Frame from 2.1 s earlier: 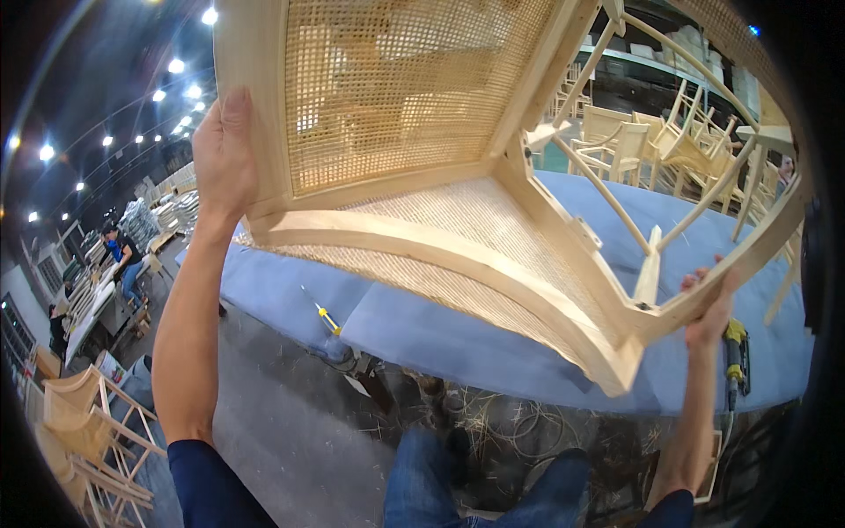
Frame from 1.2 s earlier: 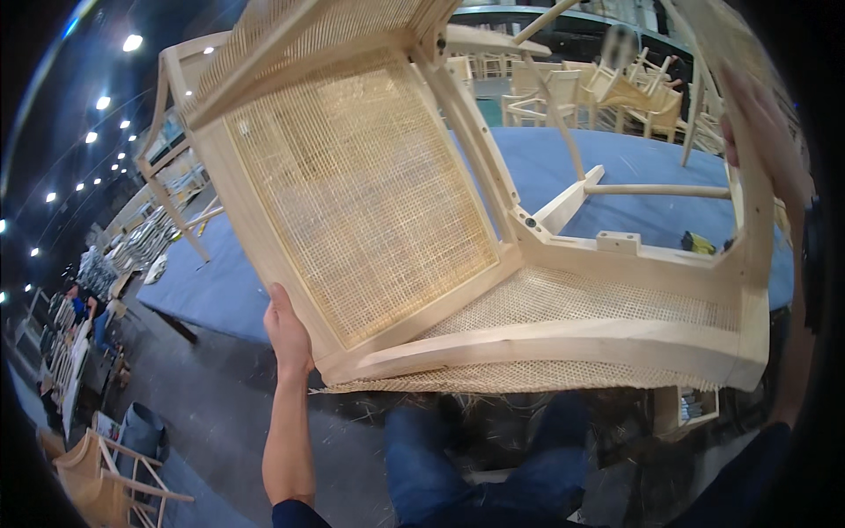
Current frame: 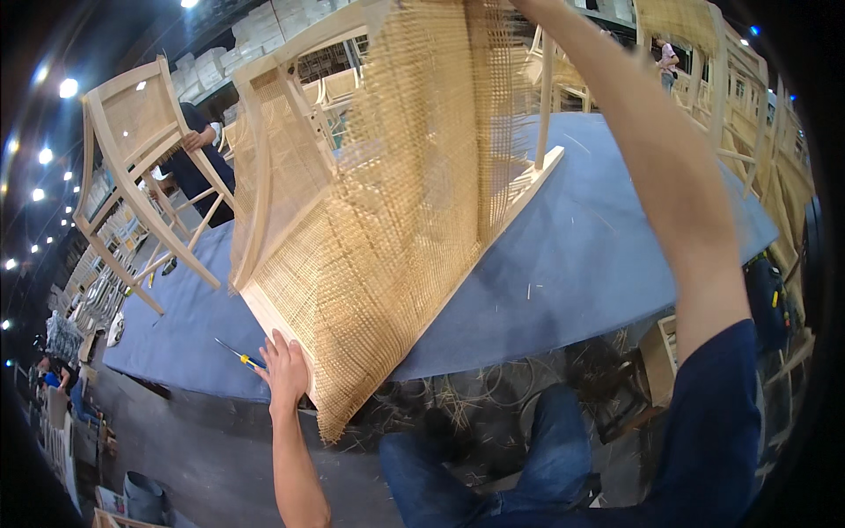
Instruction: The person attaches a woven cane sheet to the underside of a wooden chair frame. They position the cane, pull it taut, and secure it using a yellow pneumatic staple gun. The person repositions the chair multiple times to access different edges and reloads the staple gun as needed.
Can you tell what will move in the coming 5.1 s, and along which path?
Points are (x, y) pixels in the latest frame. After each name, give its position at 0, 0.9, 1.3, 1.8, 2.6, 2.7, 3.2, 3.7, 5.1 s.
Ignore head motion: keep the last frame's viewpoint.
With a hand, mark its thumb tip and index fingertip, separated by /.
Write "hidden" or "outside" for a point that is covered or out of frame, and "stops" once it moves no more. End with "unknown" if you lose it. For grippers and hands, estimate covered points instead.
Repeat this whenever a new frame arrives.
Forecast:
wooden chair with woven cane panels: (389, 211) (383, 180) (388, 190) (382, 228) (387, 213) (390, 210) (386, 205) (386, 203) (393, 201)
left hand: (293, 345)/(273, 334) (281, 355)/(273, 338) (268, 363)/(271, 349) (294, 476)/(301, 460) (403, 388)/(400, 364) (407, 382)/(406, 361) (399, 374)/(406, 358) (402, 369)/(413, 351) (411, 356)/(416, 354)
right hand: outside (490, 222)/(490, 223) (508, 236)/(510, 248) (527, 249)/(518, 250) (448, 370)/(433, 362) (447, 364)/(437, 362) (441, 361)/(433, 367) (432, 346)/(429, 361) (427, 352)/(427, 369)

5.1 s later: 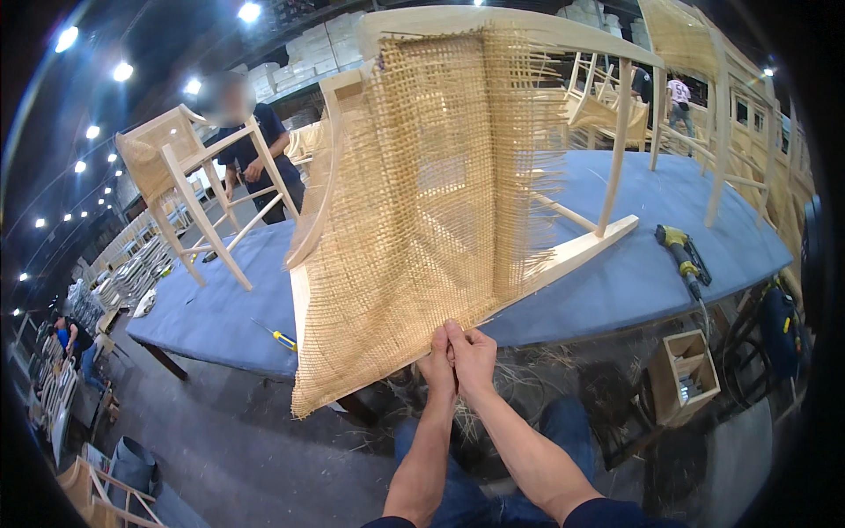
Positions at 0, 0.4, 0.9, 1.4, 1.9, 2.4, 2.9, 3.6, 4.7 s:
wooden chair with woven cane panels: (436, 198) (436, 212) (439, 214) (430, 203) (436, 233) (430, 233) (430, 237) stops
yellow pneumatic staple gun: (681, 252) (681, 252) (681, 252) (681, 252) (674, 243) (672, 250) (625, 368) (537, 340) (529, 345)
left hand: (437, 327)/(441, 328) (437, 332)/(435, 321) (443, 334)/(433, 321) (442, 330)/(429, 319) (446, 340)/(429, 329) (442, 347)/(428, 335) (455, 340)/(440, 330) (454, 341)/(452, 330) (447, 337)/(453, 334)
right hand: (451, 325)/(449, 341) (478, 324)/(475, 323) (473, 314)/(476, 329) (534, 325)/(532, 320) (672, 261)/(679, 242) (677, 261)/(680, 239) (616, 386)/(616, 373) (528, 362)/(529, 301) (517, 366)/(520, 308)

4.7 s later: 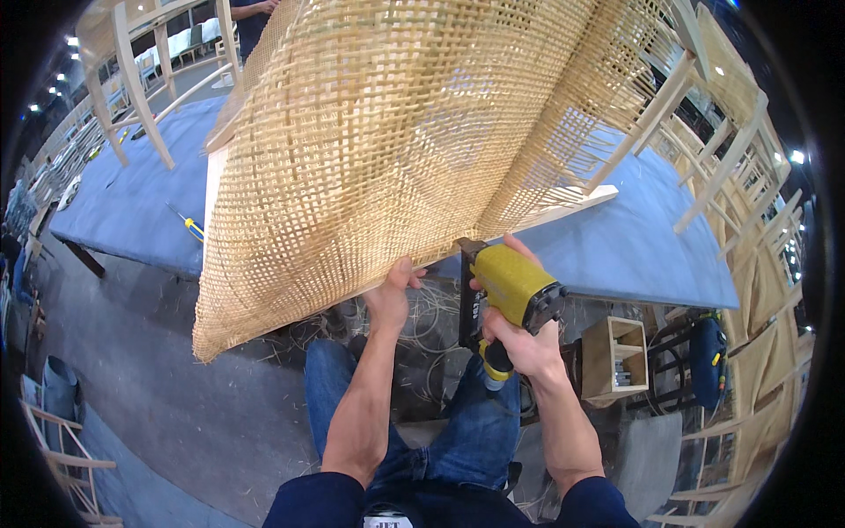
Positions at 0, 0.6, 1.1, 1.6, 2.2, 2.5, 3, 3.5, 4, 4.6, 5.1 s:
wooden chair with woven cane panels: (403, 132) (401, 136) (394, 141) (389, 142) (388, 140) (387, 142) (388, 144) (385, 150) (385, 137) (382, 143) (377, 147)
yellow pneumatic staple gun: (508, 293) (498, 295) (482, 296) (471, 308) (459, 313) (453, 313) (443, 318) (433, 323) (434, 341) (414, 342) (405, 338)
left hand: (400, 255)/(405, 251) (405, 253)/(411, 257) (409, 255)/(411, 261) (412, 257)/(413, 254) (411, 255)/(412, 255) (410, 253)/(410, 252) (410, 257)/(408, 254) (403, 259)/(411, 268) (386, 261)/(375, 246) stops
right hand: (488, 314)/(505, 244) (478, 314)/(493, 245) (472, 320)/(483, 250) (463, 329)/(480, 256) (452, 332)/(471, 258) (447, 332)/(464, 258) (438, 335)/(456, 265) (428, 340)/(446, 270) (431, 341)/(449, 267) (423, 339)/(440, 265) (417, 345)/(430, 270)

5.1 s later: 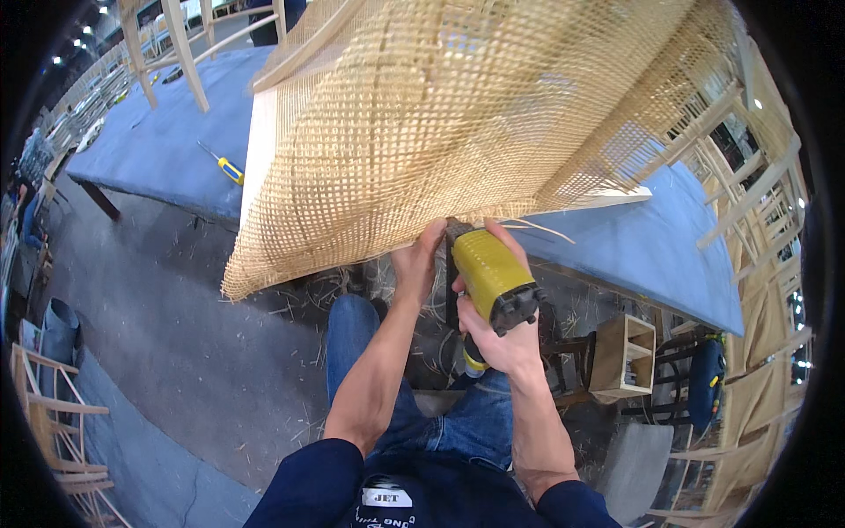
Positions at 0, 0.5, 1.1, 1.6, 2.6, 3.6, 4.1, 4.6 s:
wooden chair with woven cane panels: (442, 106) (443, 99) (437, 96) (436, 95) (429, 98) (430, 97) (435, 99) (490, 98)
yellow pneumatic staple gun: (490, 280) (485, 287) (474, 290) (467, 296) (455, 297) (438, 302) (434, 302) (529, 322)
left hand: (436, 223)/(427, 207) (416, 226)/(402, 206) (419, 226)/(410, 208) (411, 227)/(407, 209) (388, 236)/(371, 213) (386, 233)/(373, 208) (386, 237)/(379, 216) (425, 235)/(408, 211)
right hand: (466, 303)/(490, 229) (461, 308)/(489, 234) (446, 316)/(475, 240) (435, 317)/(467, 242) (427, 319)/(456, 244) (405, 327)/(436, 251) (405, 328)/(434, 256) (496, 335)/(545, 269)

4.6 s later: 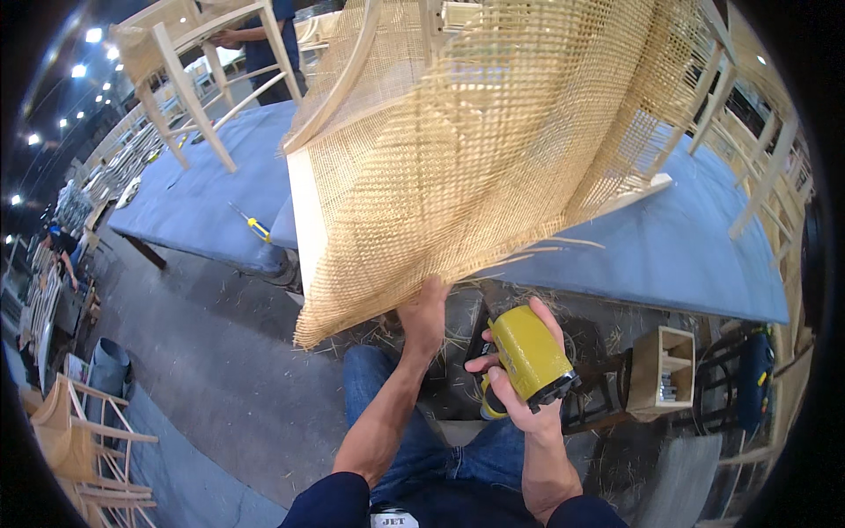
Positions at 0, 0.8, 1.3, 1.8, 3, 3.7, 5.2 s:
wooden chair with woven cane panels: (475, 132) (469, 141) (463, 145) (464, 140) (457, 146) (452, 152) (453, 137)
yellow pneumatic staple gun: (524, 354) (507, 348) (494, 332) (486, 333) (466, 330) (457, 333) (438, 341)
left hand: (432, 276)/(417, 254) (426, 282)/(405, 256) (428, 281)/(415, 262) (427, 277)/(413, 257) (421, 281)/(418, 266) (407, 287)/(399, 269) (384, 295)/(327, 272)
right hand: (492, 368)/(536, 299) (482, 367)/(509, 297) (468, 353)/(486, 285) (468, 351)/(483, 281) (452, 349)/(462, 283) (444, 351)/(454, 286) (421, 359)/(432, 293)

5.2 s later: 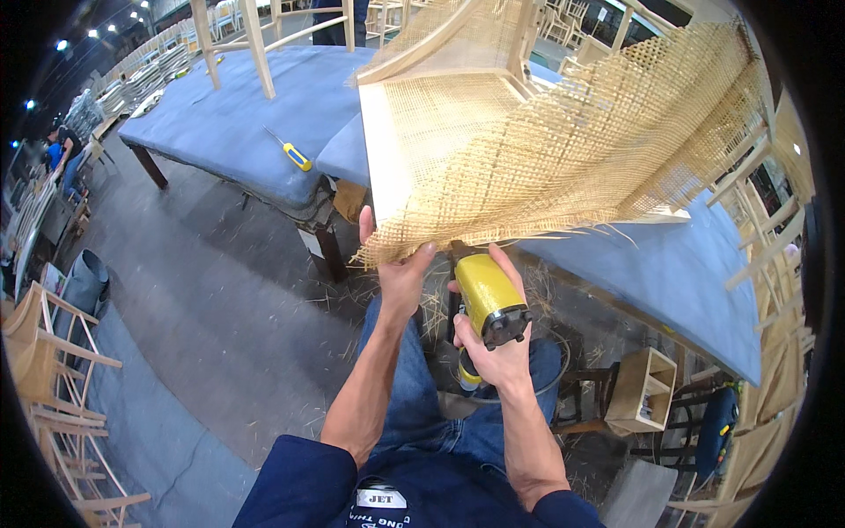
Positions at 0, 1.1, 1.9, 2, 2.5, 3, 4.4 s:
wooden chair with woven cane panels: (535, 119) (523, 132) (517, 130) (517, 129) (521, 128) (518, 131) (537, 126)
yellow pneumatic staple gun: (487, 301) (476, 308) (465, 307) (461, 303) (454, 307) (449, 299) (461, 329)
left hand: (430, 247)/(371, 213) (435, 248)/(366, 216) (430, 245)/(368, 212) (431, 243)/(370, 210) (407, 242)/(369, 205) (408, 247)/(375, 208) (392, 246)/(376, 204)
right hand: (463, 317)/(494, 252) (454, 323)/(481, 257) (438, 325)/(467, 259) (439, 315)/(466, 252) (431, 323)/(461, 257) (427, 313)/(454, 251) (436, 347)/(465, 282)

